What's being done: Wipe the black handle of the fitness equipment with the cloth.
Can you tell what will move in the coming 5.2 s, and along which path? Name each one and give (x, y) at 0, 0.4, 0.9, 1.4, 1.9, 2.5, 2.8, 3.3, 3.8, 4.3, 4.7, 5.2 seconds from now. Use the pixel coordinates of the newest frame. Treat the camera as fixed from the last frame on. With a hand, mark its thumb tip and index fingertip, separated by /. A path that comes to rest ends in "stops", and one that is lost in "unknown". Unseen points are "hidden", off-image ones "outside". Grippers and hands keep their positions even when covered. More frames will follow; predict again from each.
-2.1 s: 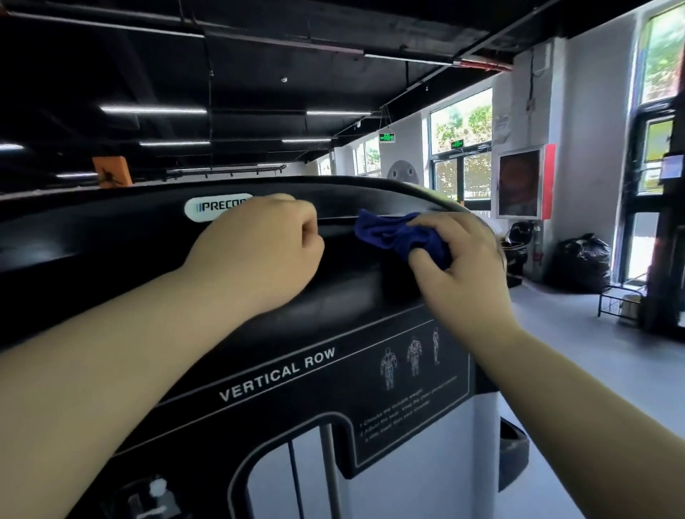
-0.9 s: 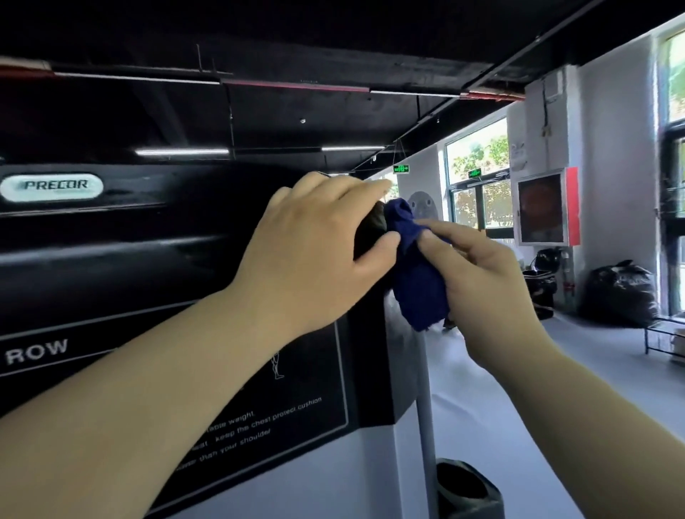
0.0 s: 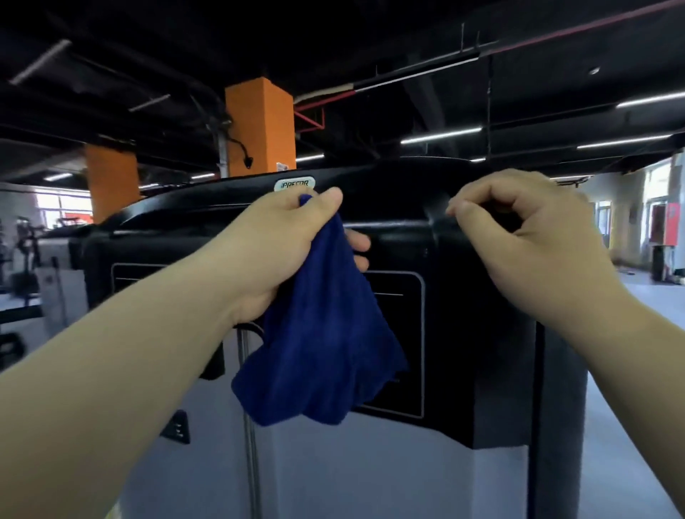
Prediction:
blue cloth: (319, 326) (392, 342) (527, 306) (512, 273) (505, 269) (511, 275) (524, 294) (572, 364) (575, 386) (593, 428) (593, 422) (608, 465)
left hand: (346, 194)/(344, 226) (408, 224)/(427, 226) (550, 175)/(540, 173) (544, 173)/(532, 182) (531, 175)/(521, 195) (533, 171)/(518, 192) (535, 174)/(528, 181) (554, 225)/(523, 205) (545, 244)/(524, 229) (541, 293)/(517, 283) (543, 291)/(534, 271) (544, 344)/(525, 326)
right hand: (458, 203)/(445, 216) (483, 186)/(469, 193) (549, 187)/(536, 178) (536, 199)/(529, 168) (532, 214)/(544, 164) (537, 196)/(540, 168) (547, 188)/(554, 154) (564, 198)/(548, 177) (568, 204)/(541, 187) (572, 202)/(542, 182) (586, 262)/(563, 206) (576, 271)/(563, 217)

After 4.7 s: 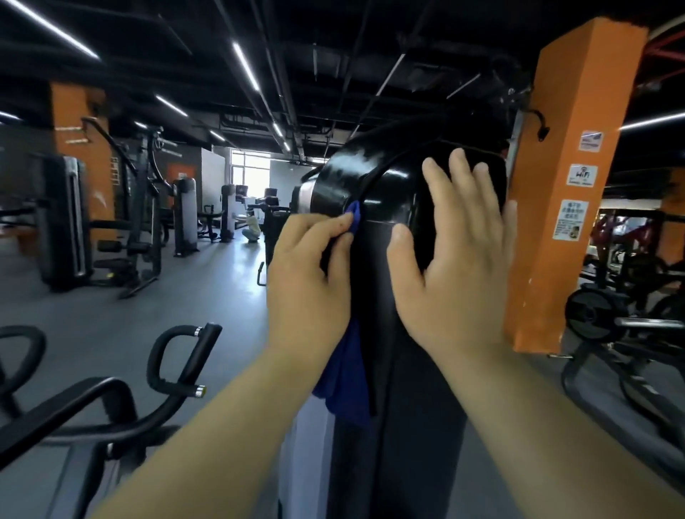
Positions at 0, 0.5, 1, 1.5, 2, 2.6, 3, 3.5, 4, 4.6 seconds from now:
blue cloth: (345, 369) (334, 406) (328, 448) (309, 492) outside outside outside (329, 500) outside outside
left hand: (342, 235)/(352, 219) (341, 285)/(343, 268) (338, 334)/(341, 327) (331, 388)/(339, 386) (326, 426)/(331, 427) (326, 425)/(331, 421) (323, 472)/(328, 469) (316, 512)/(325, 502) (330, 445)/(331, 440) (326, 491)/(326, 484)
right hand: (406, 222)/(434, 158) (405, 232)/(440, 173) (393, 273)/(440, 213) (386, 319)/(435, 264) (374, 372)/(424, 325) (363, 442)/(405, 393) (356, 468)/(404, 432) outside/(377, 514) outside outside

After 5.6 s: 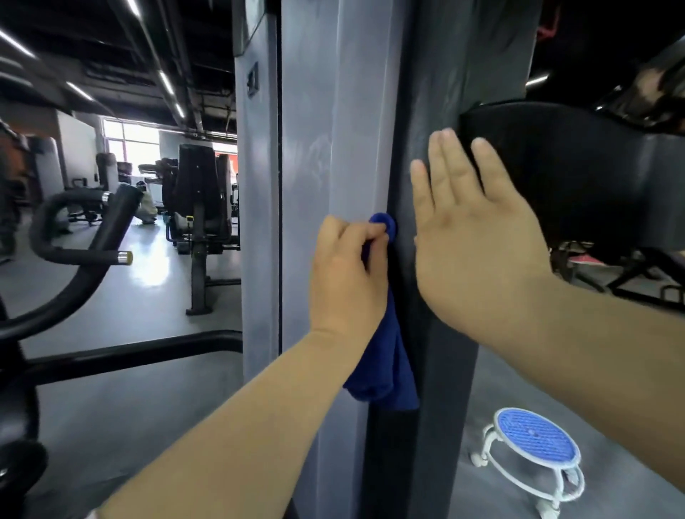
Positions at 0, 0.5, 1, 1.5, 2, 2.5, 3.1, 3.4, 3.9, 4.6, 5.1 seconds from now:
blue cloth: (383, 358) (372, 428) (371, 471) outside outside outside outside outside outside outside outside
left hand: (378, 236)/(385, 232) (374, 317)/(374, 315) (367, 359)/(368, 354) (364, 421)/(364, 417) (359, 481)/(360, 479) outside outside outside outside outside outside
right hand: (411, 220)/(419, 141) (395, 324)/(416, 265) (396, 364)/(420, 318) (400, 424)/(434, 384) (397, 497)/(436, 458) outside outside outside outside outside outside

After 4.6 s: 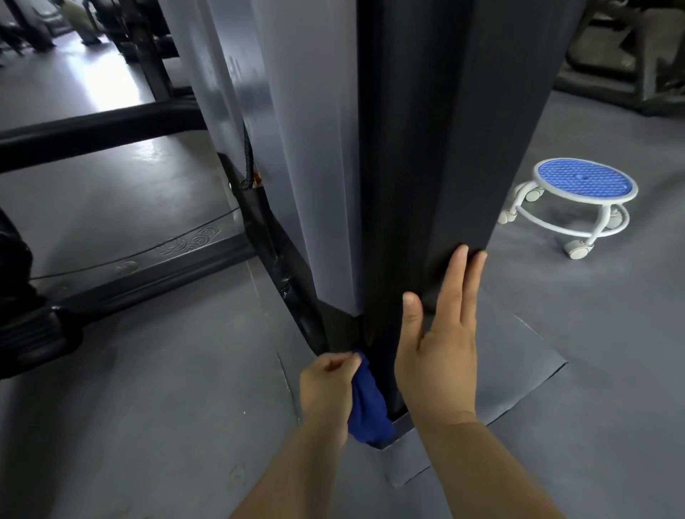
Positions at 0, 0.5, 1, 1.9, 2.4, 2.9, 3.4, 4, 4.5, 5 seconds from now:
blue cloth: (367, 405) (376, 399) (372, 413) (366, 421) (370, 416) (367, 426) (318, 400) hidden hidden hidden
left hand: (357, 353)/(358, 355) (361, 356)/(361, 357) (361, 367)/(360, 369) (359, 379)/(360, 385) (355, 377)/(358, 378) (354, 383)/(357, 385) (298, 383)/(315, 370) unknown
right hand: (405, 297)/(468, 248) (403, 295)/(466, 248) (403, 296)/(470, 245) (388, 310)/(462, 262) (388, 318)/(460, 268) (389, 320)/(461, 275) (376, 395)/(380, 341) unknown

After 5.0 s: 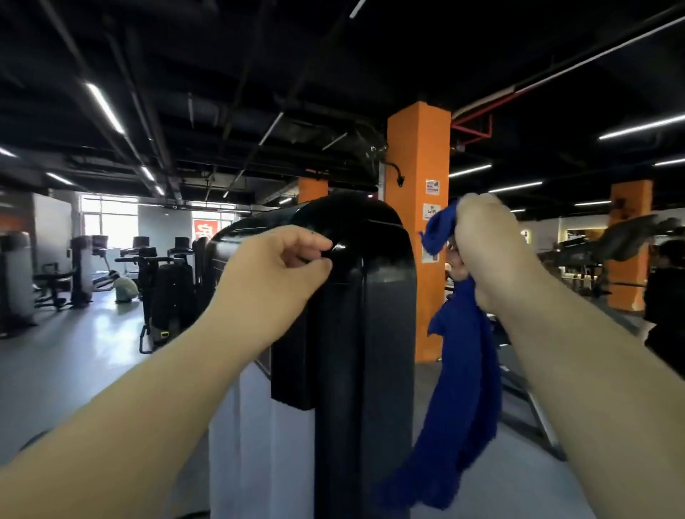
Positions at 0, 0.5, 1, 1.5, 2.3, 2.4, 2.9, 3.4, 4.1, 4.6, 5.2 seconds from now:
blue cloth: (460, 369) (430, 296) (422, 321) (430, 326) (432, 320) (427, 339) (438, 375) (443, 420) (441, 435) (449, 484) outside
left hand: (329, 257)/(336, 245) (352, 223)/(362, 216) (344, 232)/(359, 221) (351, 233)/(364, 221) (393, 248)/(377, 226) (403, 266)/(380, 233) (405, 298)/(390, 252) (404, 330)/(403, 286) (401, 378)/(407, 333) (402, 421)/(405, 376) (403, 487)/(401, 439)
right hand: (458, 201)/(447, 215) (385, 225)/(375, 217) (390, 219)/(375, 217) (401, 218)/(393, 217) (410, 227)/(405, 218) (409, 248)/(403, 241) (411, 297)/(405, 279) (411, 341)/(413, 325) (405, 350)/(402, 340) (403, 406)/(400, 396) (403, 482)/(404, 474)

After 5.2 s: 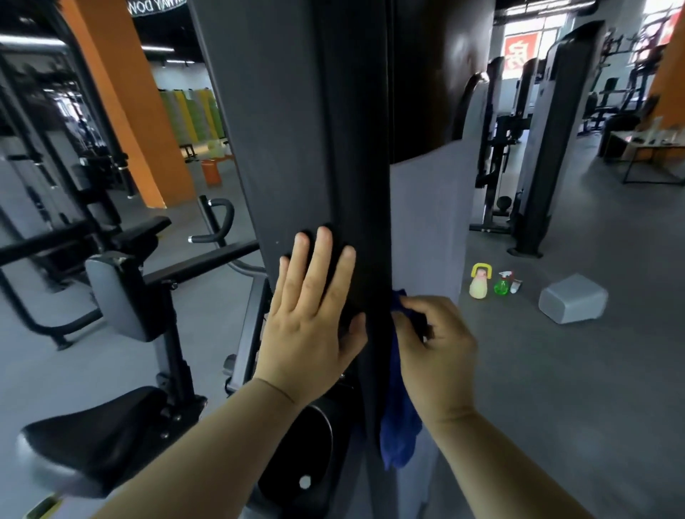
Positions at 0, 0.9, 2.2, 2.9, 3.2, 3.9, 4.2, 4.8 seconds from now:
blue cloth: (398, 401) (416, 446) (424, 499) outside outside outside outside outside
left hand: (357, 303)/(343, 241) (375, 391)/(345, 337) (385, 481)/(367, 443) (385, 517)/(366, 495) outside/(368, 505) outside outside outside
right hand: (402, 314)/(397, 304) (403, 367)/(399, 361) (402, 447)/(399, 442) (402, 486)/(400, 480) (401, 499)/(399, 492) outside outside outside

